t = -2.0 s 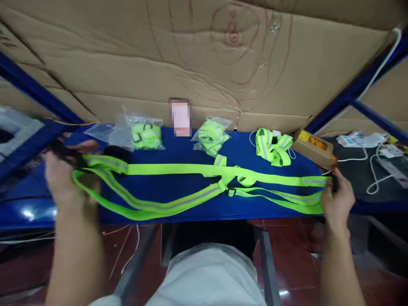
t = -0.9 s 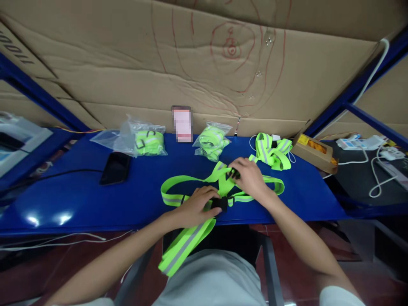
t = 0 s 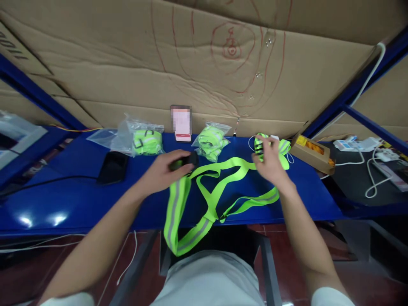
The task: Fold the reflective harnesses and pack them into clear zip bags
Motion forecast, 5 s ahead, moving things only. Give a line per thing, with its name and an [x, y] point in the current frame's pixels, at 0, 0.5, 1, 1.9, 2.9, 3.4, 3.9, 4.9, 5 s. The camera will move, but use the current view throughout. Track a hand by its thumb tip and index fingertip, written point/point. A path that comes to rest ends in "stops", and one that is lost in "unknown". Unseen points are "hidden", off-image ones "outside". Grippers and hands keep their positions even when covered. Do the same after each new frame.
neon green reflective harness: [214, 194] [213, 193] [213, 195] [211, 191] [212, 169] [211, 161] [213, 164] [217, 193] [214, 195]
left hand: [193, 165]/[194, 159] [213, 167]/[214, 161] [214, 168]/[215, 161] [219, 152]/[221, 132] [224, 119]/[225, 124] [226, 128]/[231, 122] [226, 139]/[228, 126] [229, 188]/[233, 188] [229, 190]/[233, 188]
right hand: [256, 154]/[259, 135] [224, 167]/[218, 149] [226, 165]/[224, 146] [217, 160]/[222, 123] [226, 118]/[221, 122] [225, 112]/[217, 118] [216, 123]/[208, 124] [221, 159]/[223, 163] [220, 161]/[219, 160]

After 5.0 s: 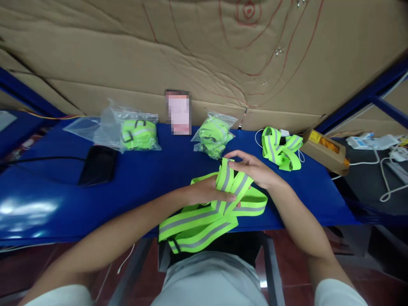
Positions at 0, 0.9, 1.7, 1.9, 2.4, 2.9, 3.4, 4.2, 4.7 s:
neon green reflective harness: [220, 204] [213, 207] [219, 198] [217, 199] [222, 194] [216, 201] [218, 201] [246, 171] [243, 159]
left hand: [238, 200]/[242, 194] [233, 194]/[233, 187] [239, 193]/[243, 193] [236, 193]/[240, 188] [240, 202]/[249, 203] [238, 204]/[241, 206] [237, 205]/[243, 197] [229, 190]/[239, 170] [221, 170]/[219, 165]
right hand: [227, 163]/[224, 160] [216, 183]/[213, 171] [228, 164]/[221, 162] [219, 182]/[215, 161] [235, 159]/[234, 170] [224, 180]/[215, 167] [216, 188]/[213, 172] [260, 138]/[244, 147] [268, 130]/[255, 135]

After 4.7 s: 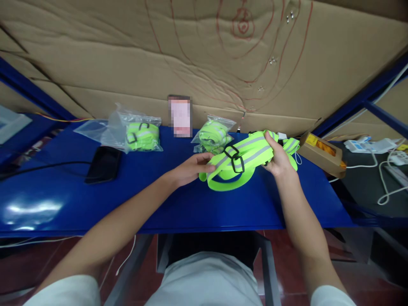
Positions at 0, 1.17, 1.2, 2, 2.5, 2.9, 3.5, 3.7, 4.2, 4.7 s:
neon green reflective harness: [239, 160] [221, 191] [220, 192] [211, 204] [221, 183] [223, 182] [222, 183] [217, 185] [212, 193] [222, 183]
left hand: [218, 170]/[216, 165] [229, 209]/[237, 200] [228, 210]/[237, 201] [223, 191]/[227, 196] [226, 203]/[228, 197] [228, 199]/[229, 197] [235, 198]/[233, 190] [226, 211]/[232, 191] [222, 202]/[223, 192] [224, 199]/[227, 194]
right hand: [262, 132]/[251, 137] [227, 155]/[225, 164] [226, 156]/[224, 165] [211, 182]/[210, 170] [226, 163]/[229, 169] [227, 160]/[227, 166] [222, 181]/[224, 159] [221, 185]/[222, 162] [212, 187]/[214, 162] [222, 166]/[224, 162]

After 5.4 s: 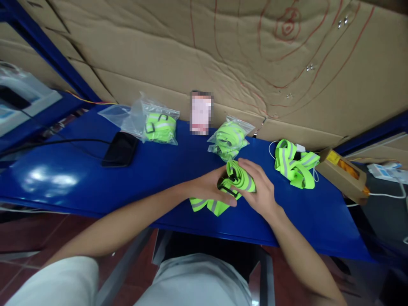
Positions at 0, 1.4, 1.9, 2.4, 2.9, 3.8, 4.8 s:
neon green reflective harness: [229, 185] [228, 192] [236, 183] [238, 201] [234, 187] [231, 177] [232, 169]
clear zip bag: [135, 119] [135, 119] [135, 119] [135, 119] [135, 119] [135, 119] [123, 103]
left hand: [240, 204]/[244, 171] [237, 209]/[238, 198] [239, 195]/[230, 186] [236, 219]/[252, 190] [239, 195]/[237, 165] [237, 173]/[231, 164] [135, 96]/[128, 94]
right hand: [233, 188]/[238, 163] [238, 169]/[240, 177] [242, 160]/[234, 168] unknown

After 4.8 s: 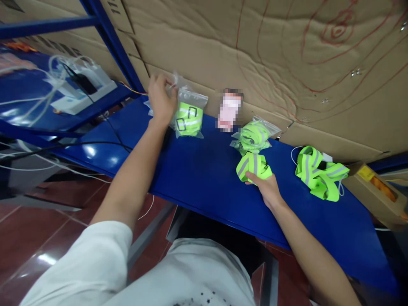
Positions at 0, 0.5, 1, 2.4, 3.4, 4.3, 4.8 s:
neon green reflective harness: [253, 167] [260, 164] [260, 164] [275, 161] [263, 167] [258, 166] [256, 168]
clear zip bag: [167, 95] [203, 120] [209, 164] [231, 160] [224, 160] [222, 162] [225, 171]
left hand: [177, 90]/[171, 88] [212, 132]/[212, 127] [212, 184]/[215, 156] [247, 177]/[246, 156] [245, 179]/[250, 147] [249, 181]/[248, 144] [245, 182]/[254, 143]
right hand: [246, 173]/[249, 165] [254, 168]/[256, 161] [254, 168]/[255, 161] [271, 160]/[269, 155] [259, 173]/[257, 160] [249, 174]/[263, 156] [247, 180]/[256, 158]

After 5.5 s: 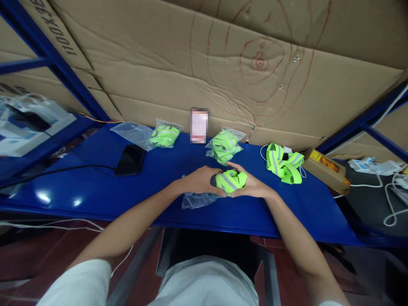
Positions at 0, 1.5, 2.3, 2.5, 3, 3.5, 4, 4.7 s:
neon green reflective harness: [230, 180] [227, 181] [228, 186] [227, 191] [228, 183] [225, 183] [219, 191] [212, 208]
clear zip bag: [201, 190] [201, 193] [204, 194] [201, 204] [206, 199] [210, 194] [213, 195] [210, 209]
left hand: [227, 196]/[223, 181] [231, 192]/[223, 174] [229, 201]/[233, 178] [224, 203]/[226, 194] [233, 195]/[231, 183] [234, 194]/[229, 171] [238, 189]/[234, 165] [232, 170]/[230, 169]
right hand: [231, 196]/[226, 163] [227, 182]/[224, 169] [222, 185]/[227, 177] [225, 192]/[231, 185] [226, 183]/[227, 171] [226, 185]/[226, 173] [227, 184]/[223, 186] [228, 200]/[218, 190]

